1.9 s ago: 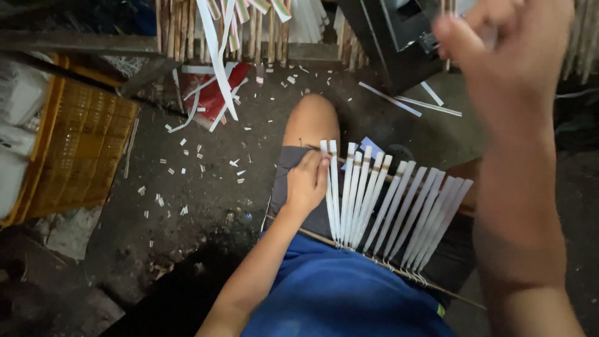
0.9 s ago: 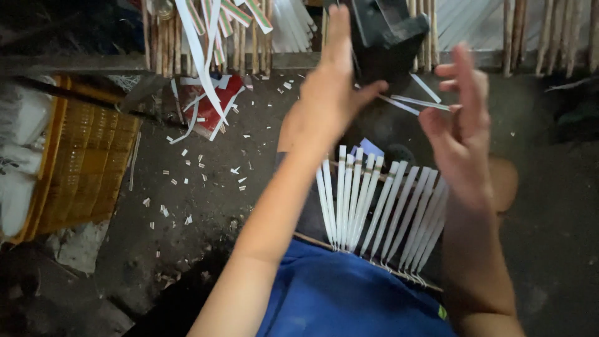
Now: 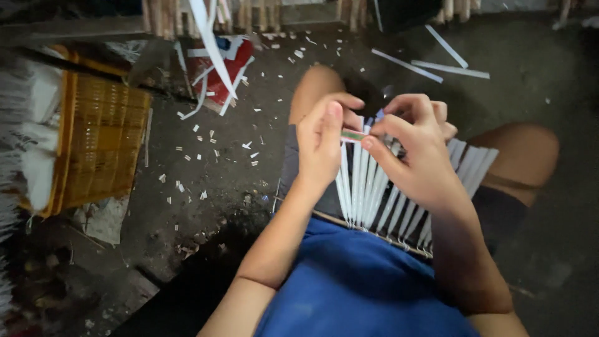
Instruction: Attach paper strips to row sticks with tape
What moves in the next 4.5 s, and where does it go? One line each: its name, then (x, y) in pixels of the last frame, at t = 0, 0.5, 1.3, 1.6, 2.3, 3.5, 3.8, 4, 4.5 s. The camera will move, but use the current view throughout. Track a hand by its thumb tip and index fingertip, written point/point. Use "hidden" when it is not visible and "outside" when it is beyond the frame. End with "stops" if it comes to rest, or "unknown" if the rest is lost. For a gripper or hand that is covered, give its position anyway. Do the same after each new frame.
wooden stick with a row of white candles: (384, 192) (411, 180) (416, 184) (421, 175) (409, 177) (417, 164) (413, 165) stops
small stack of striped paper strips: (344, 136) (368, 145) (394, 155) (379, 140) hidden hidden (368, 139) (384, 149) hidden
short striped paper strip: (354, 137) (472, 149) (428, 153) (401, 149) (411, 145) (413, 158) hidden hidden hidden
left hand: (333, 104)/(360, 108) (406, 171)/(425, 143) (432, 166)/(426, 144) (408, 164)/(406, 147) (421, 153)/(409, 140) (413, 160)/(427, 149) (394, 132)/(392, 121) (383, 114)/(393, 95) (392, 126)/(407, 123)
right hand: (364, 140)/(370, 140) (477, 159)/(481, 161) (427, 158)/(437, 151) (461, 145)/(458, 147) (426, 146)/(435, 153) (421, 159)/(437, 150) (405, 167)/(470, 88) (404, 160)/(428, 108) (417, 148)/(416, 143)

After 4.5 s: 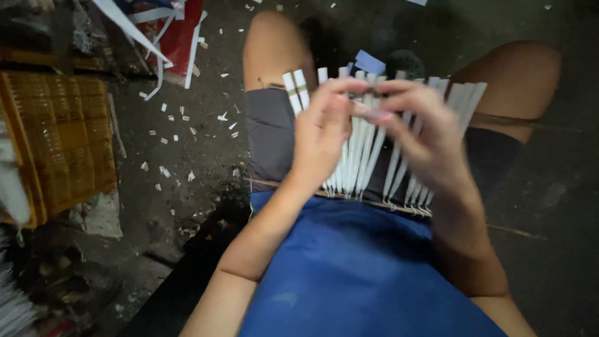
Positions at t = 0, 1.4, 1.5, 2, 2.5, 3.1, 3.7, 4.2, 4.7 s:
wooden stick with a row of white candles: (365, 154) (374, 151) (374, 149) (341, 160) (341, 160) (341, 160) (341, 160) (341, 160) (364, 131)
small stack of striped paper strips: hidden (350, 123) (349, 122) hidden hidden hidden (268, 126) (298, 116) (330, 113)
short striped paper strip: (365, 110) (378, 128) (381, 130) (394, 94) (394, 94) (394, 94) hidden hidden hidden
short striped paper strip: hidden hidden hidden hidden hidden hidden hidden (310, 117) (463, 100)
left hand: (341, 98)/(363, 88) (388, 148)/(387, 119) (388, 139)/(388, 121) (328, 99)/(342, 100) (281, 105)/(288, 97) (282, 119)/(289, 101) (238, 78)/(251, 36) (277, 81)/(321, 83) (403, 129)/(430, 71)
right hand: (378, 117)/(377, 111) (389, 119)/(392, 112) (390, 121)/(394, 105) outside outside outside (300, 139)/(299, 152) (322, 123)/(335, 126) (478, 106)/(480, 106)

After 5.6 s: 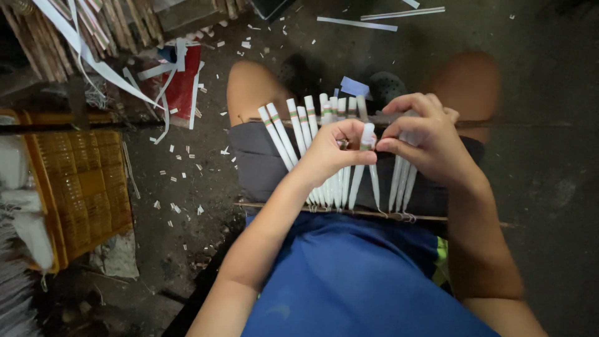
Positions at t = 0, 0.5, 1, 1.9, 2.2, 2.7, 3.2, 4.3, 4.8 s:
wooden stick with a row of white candles: (342, 168) (340, 154) (332, 180) (344, 153) (344, 152) (349, 169) (336, 150) (339, 161) (339, 161)
black tape dispenser: (271, 7) (271, 7) (271, 7) (271, 7) (271, 7) (271, 7) (271, 7) (271, 7) outside
short striped paper strip: (368, 145) (371, 161) hidden hidden hidden hidden hidden hidden hidden
short striped paper strip: hidden hidden (328, 131) (426, 113) (404, 118) (379, 143) hidden hidden hidden
left hand: (381, 159)/(374, 138) (372, 164)/(388, 144) (305, 130)/(318, 103) (385, 152)/(400, 107) (397, 143)/(396, 117) (390, 159)/(386, 138) (387, 132)/(403, 130) (292, 120)/(276, 88) outside
right hand: (377, 144)/(386, 141) (341, 178)/(371, 68) (327, 158)/(335, 90) (437, 114)/(441, 107) (411, 118)/(407, 103) (383, 136)/(389, 133) (347, 175)/(349, 99) outside outside

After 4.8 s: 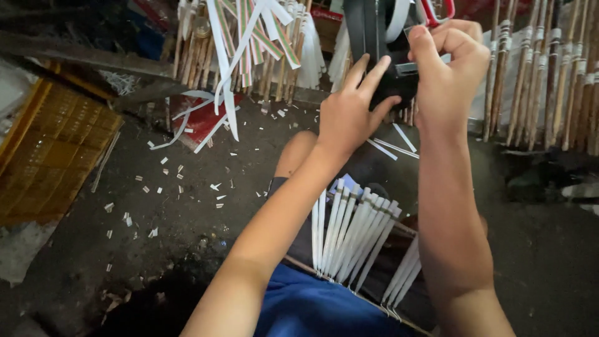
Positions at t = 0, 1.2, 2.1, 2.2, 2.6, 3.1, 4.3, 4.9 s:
wooden stick with a row of white candles: (356, 239) (356, 239) (356, 239) (357, 223) (364, 224) (371, 221) (398, 216) (398, 216)
black tape dispenser: (382, 42) (394, 65) stops
short striped paper strip: hidden hidden (462, 212) (474, 229) (432, 222) (417, 227) hidden hidden
short striped paper strip: hidden hidden hidden hidden hidden hidden (405, 198) (448, 229)
left hand: (397, 98)/(386, 58) (343, 105)/(352, 83) (409, 229)/(418, 217) (410, 240)/(419, 215) (419, 235)/(426, 219) (421, 241)/(420, 224) (399, 192)/(411, 186) (427, 221)/(426, 218)
right hand: (417, 30)/(411, 57) (392, 140)/(380, 130) (470, 221)/(461, 229) (480, 237)/(475, 244) (440, 227)/(444, 226) (420, 229)/(427, 227) (388, 216)/(416, 178) (445, 233)/(446, 227)

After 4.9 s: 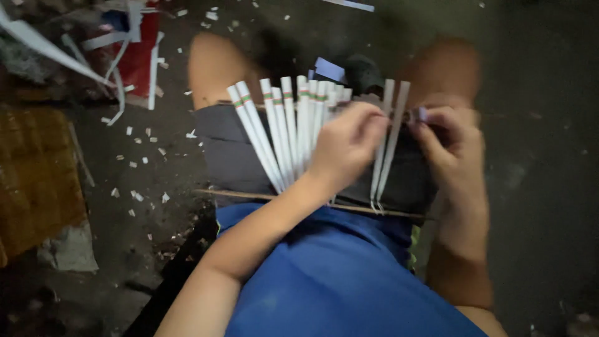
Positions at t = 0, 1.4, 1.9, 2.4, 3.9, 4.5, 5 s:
wooden stick with a row of white candles: (314, 145) (320, 146) (324, 142) (324, 142) (309, 136) (304, 134) (300, 130)
short striped paper strip: (417, 116) (364, 128) hidden hidden hidden hidden hidden
short striped paper strip: hidden hidden hidden hidden (450, 101) (417, 95) (406, 106)
left hand: (383, 120)/(384, 115) (372, 142)/(372, 124) (321, 107)/(326, 109) (270, 110)/(283, 118) (384, 130)/(401, 78) (404, 128)/(397, 98) (413, 124)/(402, 102)
right hand: (414, 123)/(415, 114) (367, 124)/(374, 119) outside unknown

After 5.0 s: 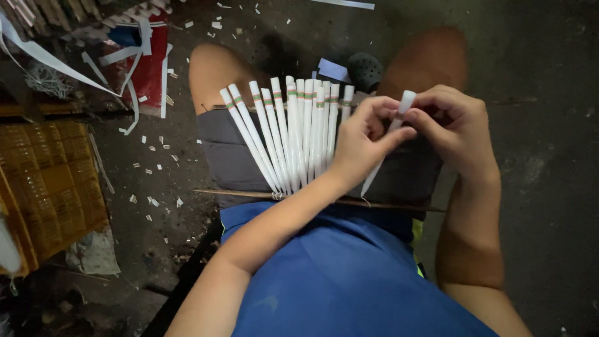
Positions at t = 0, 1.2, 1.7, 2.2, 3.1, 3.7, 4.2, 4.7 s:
wooden stick with a row of white candles: (299, 140) (331, 145) (422, 80) outside outside hidden hidden hidden
left hand: (409, 132)/(398, 109) (172, 167)/(187, 194) (317, 139)/(297, 67) (300, 109)/(291, 123) (300, 119)/(292, 131) (292, 121)/(285, 130) (281, 120)/(276, 128) (281, 111)/(280, 123)
right hand: (405, 112)/(408, 107) (443, 216)/(444, 212) (525, 86)/(514, 83) outside outside unknown

